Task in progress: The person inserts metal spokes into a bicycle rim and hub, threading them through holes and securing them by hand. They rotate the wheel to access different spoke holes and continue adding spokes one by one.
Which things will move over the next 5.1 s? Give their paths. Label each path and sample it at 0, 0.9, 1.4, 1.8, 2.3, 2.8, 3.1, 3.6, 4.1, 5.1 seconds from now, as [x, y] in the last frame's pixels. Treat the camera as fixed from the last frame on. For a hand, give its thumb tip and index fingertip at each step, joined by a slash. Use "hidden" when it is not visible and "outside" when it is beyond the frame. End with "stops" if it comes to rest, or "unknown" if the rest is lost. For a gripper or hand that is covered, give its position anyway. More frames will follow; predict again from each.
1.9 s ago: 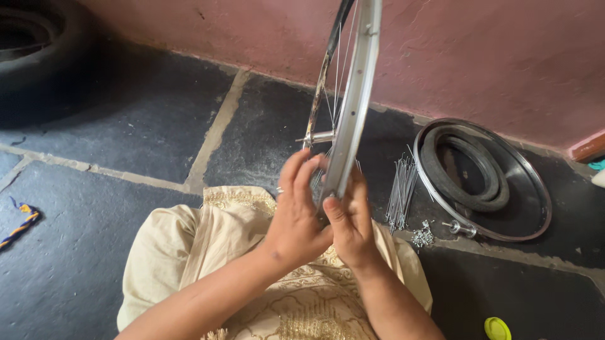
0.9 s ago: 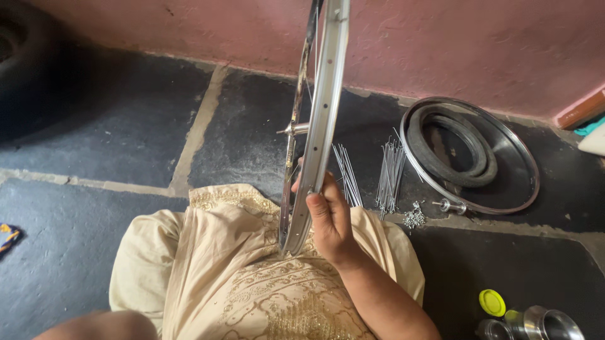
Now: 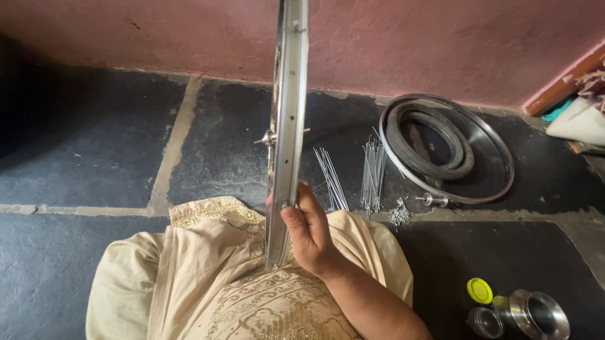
silver bicycle rim with hub and spokes: [286, 127] [289, 125] [291, 125] [297, 123] [301, 126] [291, 125] [261, 118] [270, 121] [273, 100] [290, 118]
left hand: [335, 264]/[330, 210] [343, 294]/[353, 253] [328, 300]/[346, 266] [300, 234]/[293, 158] [309, 233]/[313, 185] [298, 227]/[305, 177] [259, 188]/[269, 137] [268, 201]/[282, 144] [272, 134]/[263, 89] [301, 200]/[291, 165]
right hand: [286, 208]/[271, 183] [292, 206]/[277, 178] [290, 214]/[282, 180] [296, 213]/[308, 184] [289, 209]/[300, 201] [286, 203]/[302, 195] [316, 165]/[321, 157] [285, 146]/[291, 152] [280, 162]/[281, 164] [308, 168]/[298, 173]

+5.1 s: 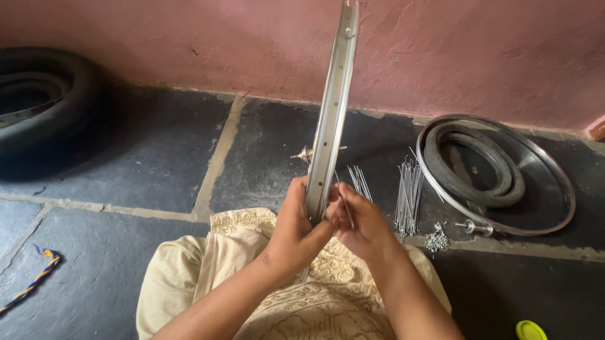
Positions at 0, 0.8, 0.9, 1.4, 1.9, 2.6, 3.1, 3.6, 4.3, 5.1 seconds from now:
silver bicycle rim with hub and spokes: [328, 137] [322, 139] [322, 138] [319, 137] [332, 140] [315, 143] [304, 146] [306, 137] [316, 134] [320, 140]
left hand: [334, 217]/[326, 182] [324, 217]/[316, 186] [325, 216]/[317, 184] [323, 214]/[313, 176] [331, 221]/[321, 186] [315, 228]/[321, 176] [298, 226]/[306, 180] [298, 218]/[307, 174] [313, 209]/[320, 177] [322, 219]/[322, 189]
right hand: [342, 185]/[331, 190] [328, 162]/[318, 167] [327, 164]/[315, 166] [332, 185]/[308, 158] [335, 202]/[315, 172] [321, 179]/[314, 182] [398, 229]/[406, 225] [433, 230]/[433, 235] [419, 213]/[423, 208] [316, 203]/[313, 194]

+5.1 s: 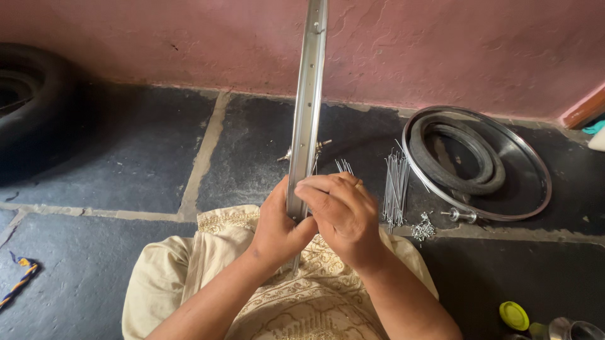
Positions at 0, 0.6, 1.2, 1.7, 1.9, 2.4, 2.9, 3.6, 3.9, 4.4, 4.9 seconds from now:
silver bicycle rim with hub and spokes: [306, 134] [310, 133] [314, 137] [315, 136] [312, 136] [316, 136] [313, 139] [286, 136] [293, 126] [307, 107] [310, 120]
left hand: [311, 213]/[310, 184] [319, 214]/[313, 188] [318, 215]/[318, 188] [321, 215]/[318, 183] [321, 213]/[317, 186] [321, 220]/[319, 187] [319, 217]/[316, 188] [282, 214]/[288, 180] [288, 169]/[286, 130] [301, 173]/[290, 163] [308, 163]/[303, 140]
right hand: [305, 197]/[301, 188] [311, 207]/[304, 191] [304, 196]/[327, 174] [298, 206]/[309, 190] [299, 199]/[308, 191] [297, 204]/[310, 193] [301, 205]/[306, 191] [306, 175]/[311, 168] [297, 191]/[295, 192] [299, 192]/[297, 180] [299, 223]/[295, 230]

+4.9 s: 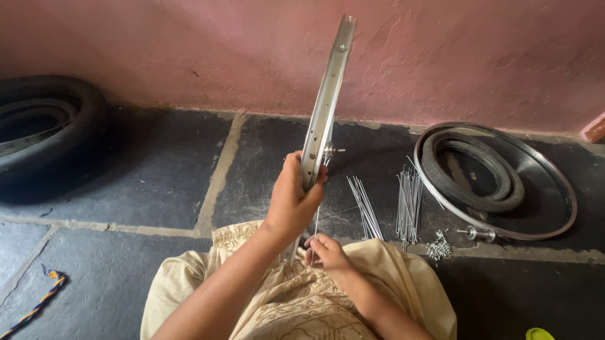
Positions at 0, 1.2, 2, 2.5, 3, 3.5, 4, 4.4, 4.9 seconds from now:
silver bicycle rim with hub and spokes: [320, 140] [314, 143] [281, 144] [268, 149] [296, 152] [301, 152] [306, 154] [307, 157] [312, 158]
left hand: [319, 181]/[314, 158] [315, 206]/[303, 194] [289, 207]/[277, 197] [286, 209]/[272, 201] [314, 218]/[297, 204] [320, 218]/[301, 206] [323, 220]/[303, 208] [330, 221]/[306, 208] [332, 222]/[309, 208]
right hand: [312, 240]/[307, 247] [320, 186]/[314, 189] [310, 204]/[301, 198] [296, 209]/[285, 200] [331, 192]/[324, 185] [318, 201]/[319, 190] [307, 206]/[311, 195] [309, 205]/[309, 187] [310, 209]/[312, 193]

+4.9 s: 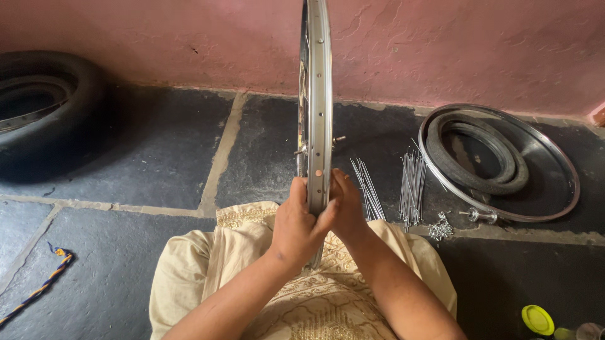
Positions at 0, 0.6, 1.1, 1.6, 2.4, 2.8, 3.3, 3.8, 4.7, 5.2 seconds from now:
silver bicycle rim with hub and spokes: [317, 137] [311, 142] [300, 138] [299, 132] [311, 139] [313, 135] [318, 136] stops
left hand: [336, 202]/[313, 188] [327, 216]/[323, 183] [312, 218]/[312, 184] [317, 214]/[313, 175] [329, 207]/[320, 190] [334, 209]/[324, 189] [334, 214]/[328, 188] [340, 216]/[332, 193] [339, 217]/[332, 193] [336, 219]/[330, 190]
right hand: [313, 190]/[316, 174] [326, 186]/[334, 168] [423, 224]/[424, 218] [439, 221]/[440, 227] [327, 205]/[327, 198] [324, 205]/[314, 191] [313, 215]/[326, 191] [322, 206]/[323, 197] [319, 209]/[332, 203] [316, 219]/[322, 199]

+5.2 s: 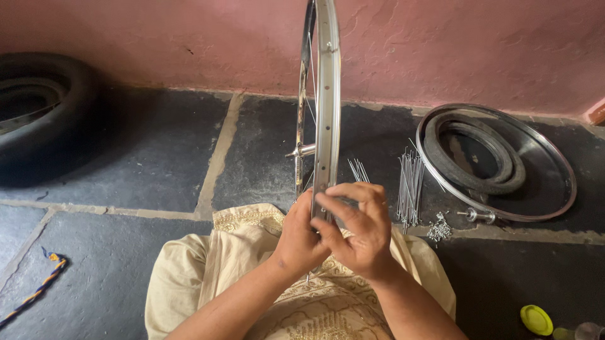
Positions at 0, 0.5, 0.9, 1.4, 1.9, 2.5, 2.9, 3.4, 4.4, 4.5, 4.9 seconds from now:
silver bicycle rim with hub and spokes: [319, 140] [318, 140] [280, 130] [311, 126] [272, 132] [263, 131] [246, 135] [259, 140] [269, 145] [273, 147] [279, 146]
single thin metal spoke: [335, 197] [335, 197] [335, 197] [335, 197] [335, 197] [335, 197] [335, 197] [335, 197] [342, 186] [344, 185] [352, 177]
left hand: [334, 221]/[327, 192] [338, 218]/[328, 194] [258, 183]/[268, 147] [308, 226]/[281, 184] [294, 166]/[293, 141] [288, 145]/[281, 142] [274, 145]/[271, 143] [296, 153]/[292, 154] [291, 158]/[285, 157] stops
right hand: [313, 221]/[320, 201] [317, 212]/[326, 207] [372, 187]/[377, 180] [301, 185]/[296, 147] [264, 238]/[260, 223] [274, 258]/[274, 254] [290, 238]/[273, 237] [312, 211]/[310, 211] [309, 226]/[309, 227] [314, 223]/[313, 225] [330, 201]/[327, 200]

